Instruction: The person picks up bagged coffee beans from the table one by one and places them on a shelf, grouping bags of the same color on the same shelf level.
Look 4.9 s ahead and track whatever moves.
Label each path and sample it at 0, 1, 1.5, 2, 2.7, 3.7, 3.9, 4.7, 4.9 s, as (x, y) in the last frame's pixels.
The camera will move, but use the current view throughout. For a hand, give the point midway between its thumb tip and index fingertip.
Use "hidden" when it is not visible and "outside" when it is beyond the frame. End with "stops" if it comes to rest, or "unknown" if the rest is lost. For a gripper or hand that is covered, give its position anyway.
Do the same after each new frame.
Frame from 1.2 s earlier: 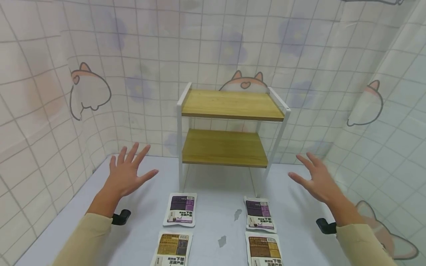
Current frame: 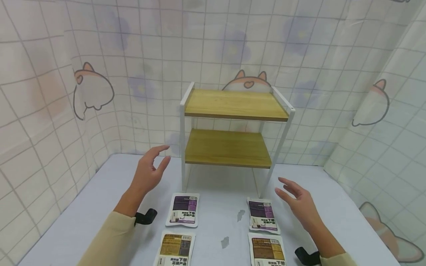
left hand: (171, 152) (182, 136) (185, 137) (186, 139) stops
right hand: (274, 181) (267, 197) (264, 203) (260, 207) stops

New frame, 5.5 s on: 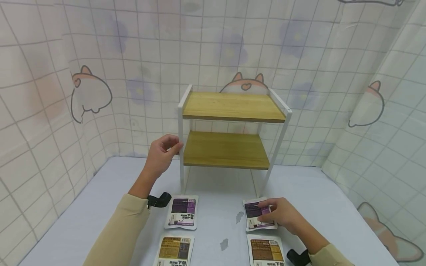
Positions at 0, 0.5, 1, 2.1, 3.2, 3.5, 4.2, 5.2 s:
purple and white coffee bag: (260, 215) (259, 214) (258, 212) (257, 209) (256, 199) (255, 196) (256, 188) (258, 178)
right hand: (256, 210) (256, 210) (255, 209) (254, 205) (254, 194) (254, 191) (255, 184) (257, 175)

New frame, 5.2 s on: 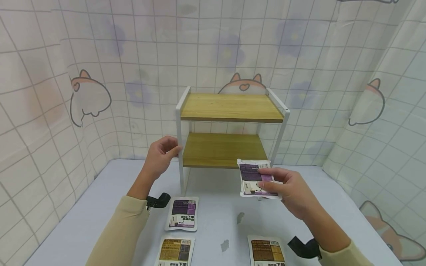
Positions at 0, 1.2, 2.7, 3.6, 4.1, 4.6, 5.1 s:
purple and white coffee bag: (257, 179) (260, 167) (263, 149) (264, 135) (266, 127) (265, 121) (264, 119)
right hand: (256, 175) (258, 163) (261, 147) (264, 134) (265, 127) (264, 119) (263, 117)

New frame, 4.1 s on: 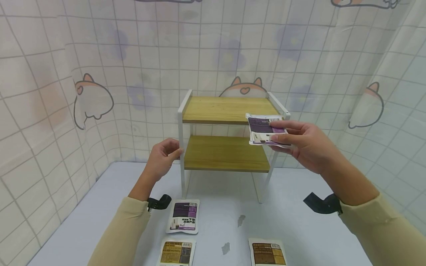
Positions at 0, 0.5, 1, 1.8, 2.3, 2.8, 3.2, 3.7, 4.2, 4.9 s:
purple and white coffee bag: (266, 130) (266, 123) (265, 121) (264, 118) (263, 118) (261, 118) (261, 117) (260, 117) stops
right hand: (266, 129) (264, 122) (264, 120) (264, 121) (265, 121) (264, 121) stops

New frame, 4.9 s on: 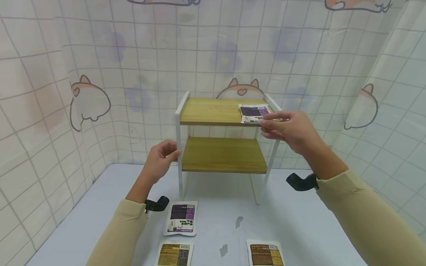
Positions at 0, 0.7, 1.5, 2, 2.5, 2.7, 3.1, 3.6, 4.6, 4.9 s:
right hand: (259, 120) (258, 117) (257, 117) (257, 117) (260, 115) (259, 119) (255, 128) (245, 148) (225, 177) (219, 182)

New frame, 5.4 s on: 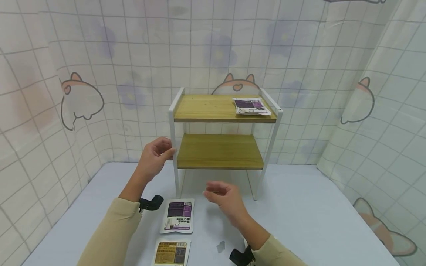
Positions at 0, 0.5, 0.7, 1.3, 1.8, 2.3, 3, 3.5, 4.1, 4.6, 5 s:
right hand: (205, 187) (199, 191) (197, 192) (191, 199) (187, 204) (186, 205) (185, 207) stops

